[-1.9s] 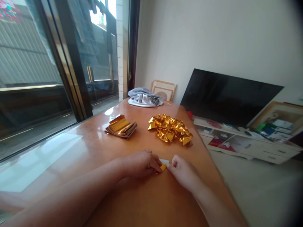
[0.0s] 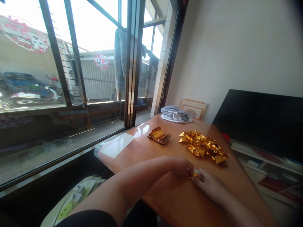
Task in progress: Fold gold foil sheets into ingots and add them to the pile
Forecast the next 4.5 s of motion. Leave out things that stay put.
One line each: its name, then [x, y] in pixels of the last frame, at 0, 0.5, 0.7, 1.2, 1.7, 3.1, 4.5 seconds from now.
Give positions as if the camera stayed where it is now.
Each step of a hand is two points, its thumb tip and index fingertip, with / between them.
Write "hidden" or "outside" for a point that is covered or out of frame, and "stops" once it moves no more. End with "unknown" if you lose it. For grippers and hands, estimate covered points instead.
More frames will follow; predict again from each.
gold foil sheet: [195, 173] [194, 172] [194, 172] [191, 168] [190, 170] [193, 169] [193, 165]
left hand: [186, 176]/[192, 178] [184, 172]/[193, 177] [183, 170]/[193, 177] [186, 168]/[191, 161] [186, 169]/[188, 164] [190, 169]/[191, 170] [194, 162]/[191, 167]
right hand: [194, 179]/[201, 183] [194, 177]/[201, 179] [194, 177]/[200, 178] [197, 173]/[199, 165] [197, 174]/[199, 171] [195, 172]/[197, 174] [207, 163]/[207, 170]

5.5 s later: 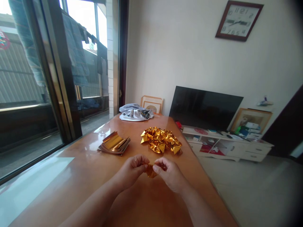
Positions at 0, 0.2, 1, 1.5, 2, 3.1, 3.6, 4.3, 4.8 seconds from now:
gold foil sheet: [151, 170] [151, 172] [153, 174] [156, 181] [154, 178] [153, 179] [152, 179] [151, 162] [151, 167]
left hand: [151, 167]/[149, 166] [151, 167]/[149, 164] [152, 168]/[151, 170] [150, 173]/[153, 167] [150, 168]/[152, 171] [152, 166]/[151, 171] [152, 165]/[150, 170] [142, 155]/[142, 157] [145, 160]/[144, 162]
right hand: [153, 167]/[154, 167] [153, 169]/[154, 173] [153, 168]/[155, 172] [156, 176]/[155, 178] [152, 171]/[148, 176] [154, 169]/[155, 175] [153, 168]/[152, 174] [161, 161]/[155, 168] [160, 164]/[159, 161]

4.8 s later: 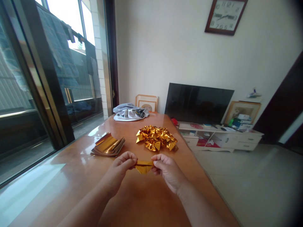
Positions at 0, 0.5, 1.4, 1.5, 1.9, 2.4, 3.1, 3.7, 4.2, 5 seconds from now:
gold foil sheet: [144, 166] [142, 173] [142, 172] [142, 173] [143, 175] [145, 177] [143, 173] [143, 170] [146, 170] [146, 165]
left hand: [138, 159]/[137, 162] [147, 167]/[144, 174] [146, 166]/[144, 171] [146, 166]/[144, 171] [148, 168]/[147, 174] [149, 169]/[145, 179] [147, 164]/[142, 176] [146, 165]/[146, 175] [149, 167]/[146, 178] [146, 166]/[147, 168]
right hand: [154, 162]/[153, 160] [150, 168]/[149, 165] [147, 166]/[148, 168] [148, 166]/[148, 168] [150, 165]/[149, 170] [149, 164]/[152, 173] [154, 159]/[155, 163] [150, 166]/[150, 168] [151, 165]/[149, 166] [148, 165]/[149, 168]

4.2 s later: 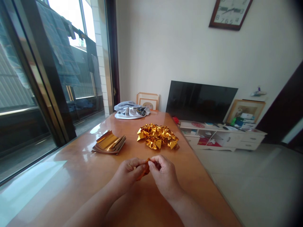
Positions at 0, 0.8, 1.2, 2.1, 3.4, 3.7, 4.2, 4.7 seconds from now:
left hand: [149, 165]/[146, 176] [146, 164]/[148, 166] [147, 164]/[146, 172] [147, 164]/[145, 174] [143, 163]/[143, 156] [143, 164]/[142, 156] [144, 161]/[142, 162] [142, 162]/[142, 164]

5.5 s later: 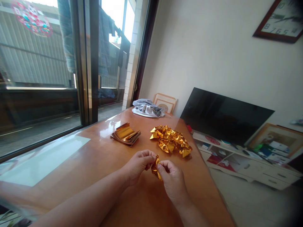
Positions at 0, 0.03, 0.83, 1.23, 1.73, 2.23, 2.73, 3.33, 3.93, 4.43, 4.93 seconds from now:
gold foil sheet: [157, 168] [157, 168] [158, 172] [159, 165] [157, 160] [158, 159] [159, 158] [159, 158] [161, 161] [161, 156] [160, 155]
left hand: [156, 159]/[156, 161] [156, 159]/[156, 161] [159, 160]/[157, 162] [156, 155]/[154, 157] [154, 151]/[154, 152] [156, 153]/[154, 157] [156, 153]/[153, 157] [156, 153]/[153, 158] [157, 159]/[156, 162] [156, 158]/[156, 156] [155, 158]/[156, 152]
right hand: [158, 164]/[157, 168] [158, 164]/[157, 168] [160, 165]/[159, 168] [166, 160]/[161, 165] [165, 161]/[162, 167] [166, 162]/[162, 162] [166, 161]/[166, 157] [166, 161]/[165, 159] [167, 163]/[163, 160] [168, 160]/[167, 154] [166, 161]/[165, 153]

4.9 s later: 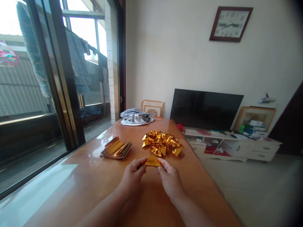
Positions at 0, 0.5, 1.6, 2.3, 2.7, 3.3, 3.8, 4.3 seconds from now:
left hand: [147, 167]/[148, 159] [147, 167]/[148, 159] [146, 168]/[149, 160] [148, 169]/[148, 166] [148, 170]/[148, 167] [147, 168]/[147, 165] [148, 169]/[150, 161] [147, 167]/[149, 161]
right hand: [158, 166]/[156, 158] [157, 165]/[156, 158] [158, 166]/[154, 164] [160, 165]/[155, 162] [160, 165]/[157, 162] [159, 166]/[156, 165] [156, 172]/[155, 162] [159, 167]/[160, 160]

